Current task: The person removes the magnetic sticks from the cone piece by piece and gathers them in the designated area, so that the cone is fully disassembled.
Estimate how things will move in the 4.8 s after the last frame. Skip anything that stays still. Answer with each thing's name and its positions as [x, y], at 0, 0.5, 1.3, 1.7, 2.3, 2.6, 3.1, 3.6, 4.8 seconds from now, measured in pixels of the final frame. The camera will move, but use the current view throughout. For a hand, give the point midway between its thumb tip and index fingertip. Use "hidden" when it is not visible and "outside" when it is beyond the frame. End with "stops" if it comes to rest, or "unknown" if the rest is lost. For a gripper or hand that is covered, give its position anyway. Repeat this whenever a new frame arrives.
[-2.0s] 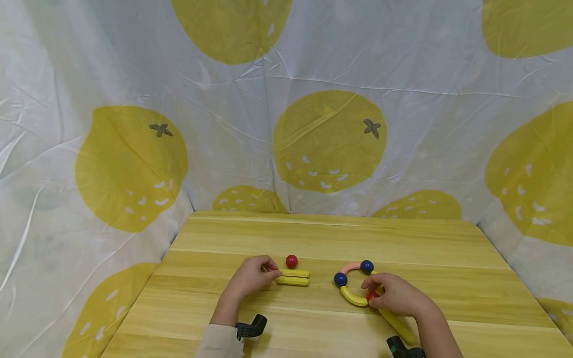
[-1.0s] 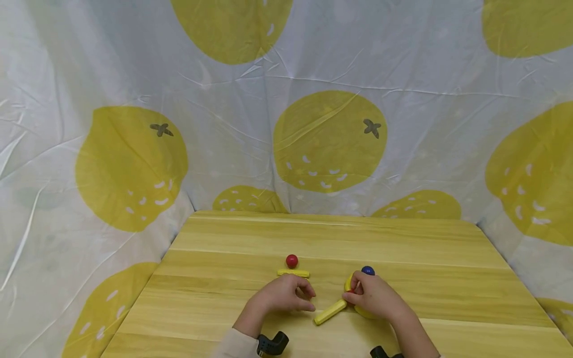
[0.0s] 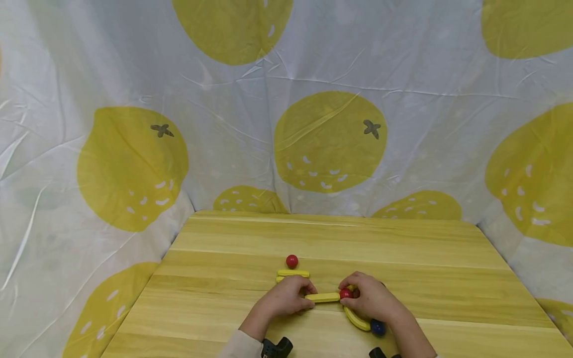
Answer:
straight yellow magnetic stick: [322, 297] [321, 302] [294, 291] stops
red magnetic ball: [346, 294] [346, 294] [345, 292] [345, 292] [346, 294] [345, 294] [334, 303] stops
blue magnetic ball: [378, 327] [379, 326] [376, 326] [376, 326] [377, 325] [377, 324] [362, 339] [359, 343] [357, 341]
curved yellow magnetic stick: [353, 287] [352, 287] [352, 285] [352, 286] [360, 282] [360, 283] [349, 294] stops
curved yellow magnetic stick: [355, 319] [356, 318] [354, 316] [354, 316] [353, 316] [353, 316] [340, 328] [336, 333] [334, 333]
curved pink magnetic stick: hidden hidden hidden hidden hidden [387, 314] [376, 325] [372, 328] [371, 328]
left hand: [311, 304] [307, 306] [277, 293] [275, 293] [273, 290] [276, 288] [313, 293] [328, 311] [330, 312]
right hand: [334, 300] [334, 298] [333, 296] [333, 296] [346, 282] [353, 287] [343, 298] [338, 301] [339, 301]

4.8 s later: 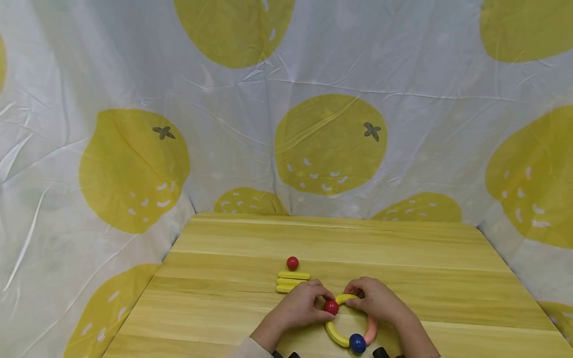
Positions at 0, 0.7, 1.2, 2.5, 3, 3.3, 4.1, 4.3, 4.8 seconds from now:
red magnetic ball: [331, 307] [301, 266] [282, 256] [279, 263] stops
blue magnetic ball: [357, 343] [356, 340] [356, 340] [355, 341] [355, 340] [355, 340] [350, 339] [348, 339] [337, 320]
curved yellow magnetic stick: [346, 297] [346, 294] [345, 294] [345, 294] [345, 294] [345, 294] [346, 294] [347, 294] [360, 289]
curved yellow magnetic stick: [335, 334] [334, 330] [334, 330] [333, 331] [333, 331] [333, 330] [330, 328] [328, 325] [329, 300]
curved pink magnetic stick: [372, 330] [371, 329] [371, 329] [371, 329] [371, 329] [371, 328] [368, 329] [367, 331] [357, 329]
left hand: [330, 313] [297, 270] [279, 258] [277, 264] [276, 263] [276, 262] [274, 260] [272, 257] [304, 273]
right hand: [339, 302] [341, 300] [341, 300] [341, 300] [340, 300] [340, 300] [341, 300] [343, 299] [357, 295]

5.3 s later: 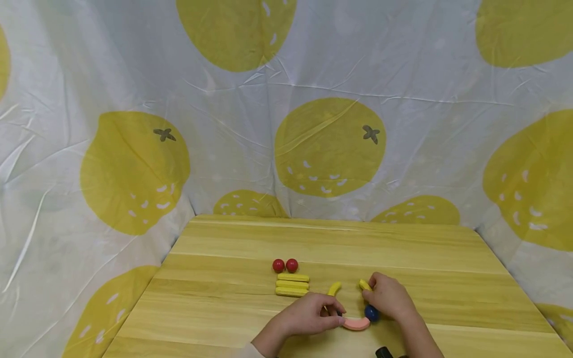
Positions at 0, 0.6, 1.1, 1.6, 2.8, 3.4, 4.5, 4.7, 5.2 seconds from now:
blue magnetic ball: [372, 312] [361, 316] [359, 323] [358, 324] [359, 333] [360, 336] [351, 345] [352, 346] [357, 347]
blue magnetic ball: [326, 311] [329, 290] [326, 298] [326, 299] [333, 301] [333, 300] [336, 303] stops
curved yellow magnetic stick: [366, 287] [364, 294] [361, 301] [356, 302] [378, 277] stops
curved yellow magnetic stick: [334, 288] [337, 279] [336, 284] [336, 286] [345, 288] [348, 289] [352, 298] [352, 298] [364, 278]
curved pink magnetic stick: [355, 325] [345, 317] [342, 322] [344, 325] [343, 328] [343, 328] [336, 331] [336, 332] [339, 334]
left hand: [339, 320] [339, 312] [356, 326] [356, 328] [358, 337] [356, 338] [335, 304] [336, 306] [337, 309]
right hand: [361, 294] [359, 298] [354, 304] [349, 307] [372, 279] [368, 277] [345, 303] [345, 304] [358, 283]

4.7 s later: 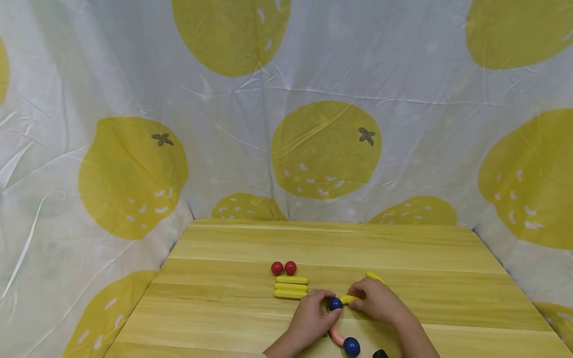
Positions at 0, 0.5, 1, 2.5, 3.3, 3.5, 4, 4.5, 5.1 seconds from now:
blue magnetic ball: [351, 347] [356, 348] [358, 349] [362, 330] [361, 322] stops
blue magnetic ball: [335, 304] [336, 308] [337, 308] [332, 301] [328, 297] [329, 296] [288, 258] [258, 254] [263, 267]
curved yellow magnetic stick: [350, 299] [362, 279] [384, 271] [384, 278] stops
curved pink magnetic stick: [335, 333] [338, 336] [339, 337] [343, 324] [339, 316] [340, 316] [341, 315] [341, 313] [340, 310]
left hand: [334, 308] [335, 310] [336, 312] [331, 301] [328, 296] [327, 293] [283, 255] [254, 253] [257, 265]
right hand: [343, 305] [356, 284] [378, 276] [343, 304] [338, 321] [339, 322] [339, 320] [339, 318] [337, 315]

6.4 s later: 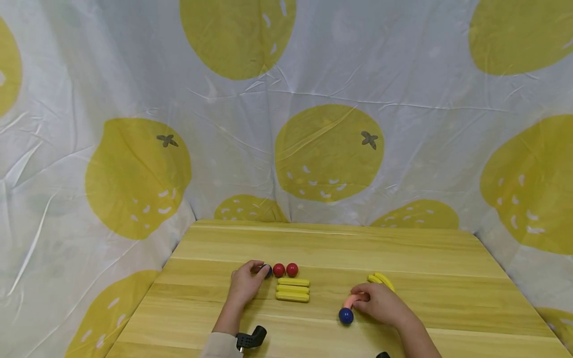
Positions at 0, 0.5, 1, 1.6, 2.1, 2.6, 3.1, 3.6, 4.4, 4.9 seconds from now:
blue magnetic ball: [346, 315] [333, 302] [333, 307] [333, 309] [333, 310] [334, 313] [334, 313] [336, 316] [309, 283] [262, 263]
curved pink magnetic stick: [351, 299] [349, 303] [349, 305] [349, 306] [349, 307] [358, 292] [395, 275] stops
left hand: [260, 265] [280, 258] [335, 304] [334, 314] [333, 315] [334, 319] [334, 320] [336, 322] [308, 286] [260, 264]
right hand: [344, 302] [343, 309] [341, 310] [343, 311] [342, 311] [349, 294] [386, 276] stops

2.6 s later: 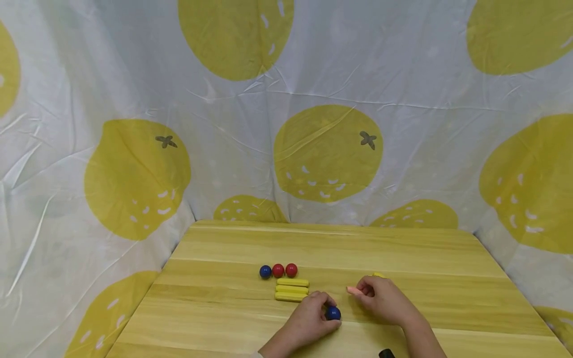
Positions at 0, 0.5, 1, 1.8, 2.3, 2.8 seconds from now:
blue magnetic ball: [333, 313] [333, 313] [335, 316] [308, 283] [261, 264] hidden
curved pink magnetic stick: [357, 292] [394, 275] stops
left hand: [333, 319] [334, 320] [335, 322] [307, 286] [259, 264] unknown
right hand: [348, 295] [385, 277] stops

